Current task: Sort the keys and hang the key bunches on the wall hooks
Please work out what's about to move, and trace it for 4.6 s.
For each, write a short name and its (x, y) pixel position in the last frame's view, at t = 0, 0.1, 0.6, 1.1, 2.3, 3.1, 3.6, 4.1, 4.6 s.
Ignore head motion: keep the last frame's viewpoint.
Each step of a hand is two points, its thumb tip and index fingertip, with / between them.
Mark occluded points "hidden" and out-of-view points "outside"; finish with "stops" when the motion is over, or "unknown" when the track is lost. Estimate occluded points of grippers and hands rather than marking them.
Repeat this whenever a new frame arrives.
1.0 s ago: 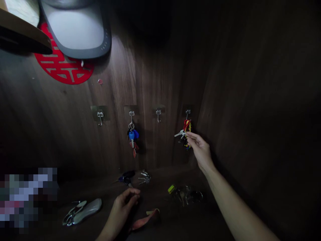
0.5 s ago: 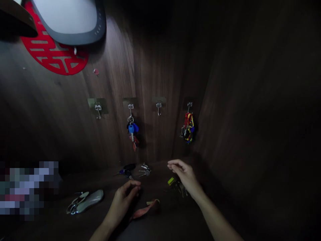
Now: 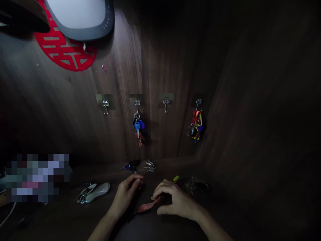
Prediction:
keys with orange strap: (148, 206) (149, 206) (155, 189) (153, 189) (201, 135) (200, 123) stops
black key with metal clip: (202, 186) (202, 186) (202, 186) (202, 186) (202, 186) (202, 186) (202, 186) (202, 186) (207, 190)
left hand: (142, 180)/(144, 180) (143, 181)/(146, 184) (151, 194)/(151, 198) (149, 187)/(150, 191) stops
right hand: (157, 215)/(154, 202) (155, 207)/(156, 206) (160, 181)/(162, 189) (154, 195)/(151, 187) (200, 121)/(201, 121) (200, 112)/(198, 112) (198, 139)/(198, 132) (200, 169)/(196, 166) (209, 193)/(204, 190)

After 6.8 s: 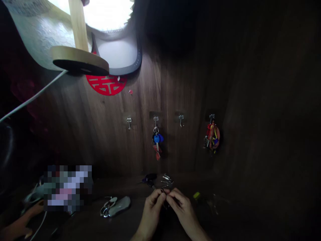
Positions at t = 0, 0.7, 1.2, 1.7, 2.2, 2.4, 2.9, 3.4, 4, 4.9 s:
black key with metal clip: (165, 199) (130, 141) stops
keys with dark blue and black fobs: (149, 179) (149, 179) (149, 179) (149, 179) (149, 179) (150, 180) (158, 199) (161, 203) (156, 198) (129, 139)
left hand: (166, 194)/(170, 194) (133, 130)/(134, 132) (131, 131)/(133, 134) (130, 144)/(132, 148) (144, 172)/(146, 171) (147, 185)/(151, 180) (155, 198)/(157, 197) (160, 196)/(160, 192) (152, 191)/(151, 196) (128, 128)/(129, 128)
right hand: (166, 196)/(165, 202) (166, 200)/(162, 203) (167, 199)/(163, 202) (167, 197)/(163, 201) (167, 199)/(163, 201) (167, 198)/(162, 201) (165, 200)/(161, 202) (162, 200)/(159, 199) (161, 202)/(157, 194) (160, 200)/(157, 205)

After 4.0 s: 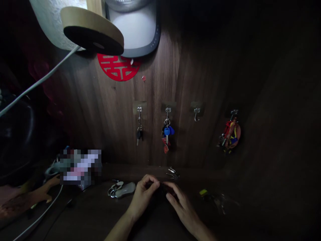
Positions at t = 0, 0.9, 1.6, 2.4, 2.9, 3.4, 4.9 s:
keys with dark blue and black fobs: (161, 189) (138, 128) stops
grey keychain with white Mickey charm: (122, 189) (122, 189) (122, 189) (122, 189) (137, 195) (148, 199) (163, 203)
left hand: (159, 182)/(157, 186) (139, 117)/(139, 117) (137, 126)/(137, 124) (128, 173)/(130, 173) (138, 199)/(146, 190) (133, 187)/(139, 183) (155, 186)/(159, 186)
right hand: (167, 193)/(163, 185) (165, 192)/(162, 196) (166, 191)/(163, 198) (164, 193)/(161, 199) (164, 193)/(161, 198) (160, 215)/(152, 198) (166, 195)/(167, 202)

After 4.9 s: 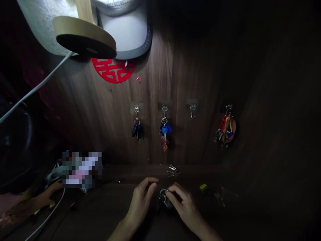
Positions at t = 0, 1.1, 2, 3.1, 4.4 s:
grey keychain with white Mickey charm: (164, 199) (136, 132) stops
keys with yellow-green tag: (204, 187) (204, 187) (204, 187) (204, 187) (158, 183)
bunch of silver keys: (221, 195) (221, 195) (221, 195) (221, 195) (180, 192)
left hand: (156, 184)/(159, 183) (136, 119)/(136, 121) (133, 130)/(133, 128) (155, 191)/(160, 191) (158, 200)/(164, 199)
right hand: (167, 191)/(168, 198) (167, 187)/(165, 193) (167, 188)/(166, 193) (168, 189)/(166, 195) (182, 181)/(176, 173)

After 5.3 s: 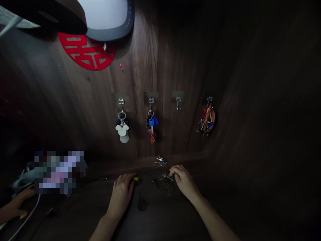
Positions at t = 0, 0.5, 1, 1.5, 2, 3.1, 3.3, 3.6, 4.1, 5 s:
keys with yellow-green tag: (136, 179) (148, 179) (151, 179) (152, 178) (172, 169) (177, 116) stops
left hand: (131, 182)/(137, 176) (145, 181)/(145, 178) (148, 181)/(146, 180) (149, 181)/(147, 180) (141, 178)/(141, 175) (140, 176)/(140, 175) (140, 176)/(140, 175) (139, 175)/(140, 175) (139, 176)/(140, 176) (142, 180)/(145, 176)
right hand: (177, 174)/(170, 178) (159, 178)/(155, 175) (156, 179)/(153, 180) (158, 178)/(156, 174) (172, 164)/(173, 166) (180, 108)/(179, 109) (179, 110)/(178, 111) (177, 119)/(177, 117) (167, 150)/(166, 149) (154, 179)/(152, 183)

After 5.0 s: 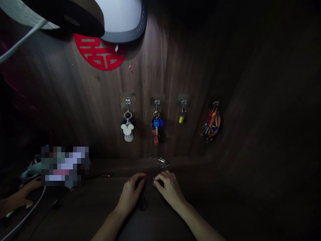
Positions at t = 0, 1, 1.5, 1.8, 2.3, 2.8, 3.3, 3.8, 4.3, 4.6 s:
small bunch of dark metal keys: (153, 181) (150, 183) (149, 181) (150, 180) (170, 159) (185, 119) stops
left hand: (144, 180)/(147, 176) (148, 181)/(150, 181) (146, 179)/(146, 183) (146, 178)/(147, 177) stops
right hand: (156, 180)/(154, 183) (149, 189)/(149, 170) (154, 181)/(152, 182) (155, 176)/(155, 180) (172, 154)/(172, 157) (188, 114)/(188, 117) (186, 112)/(185, 114) (186, 130)/(184, 128) (167, 163)/(165, 163) (155, 181)/(151, 183)

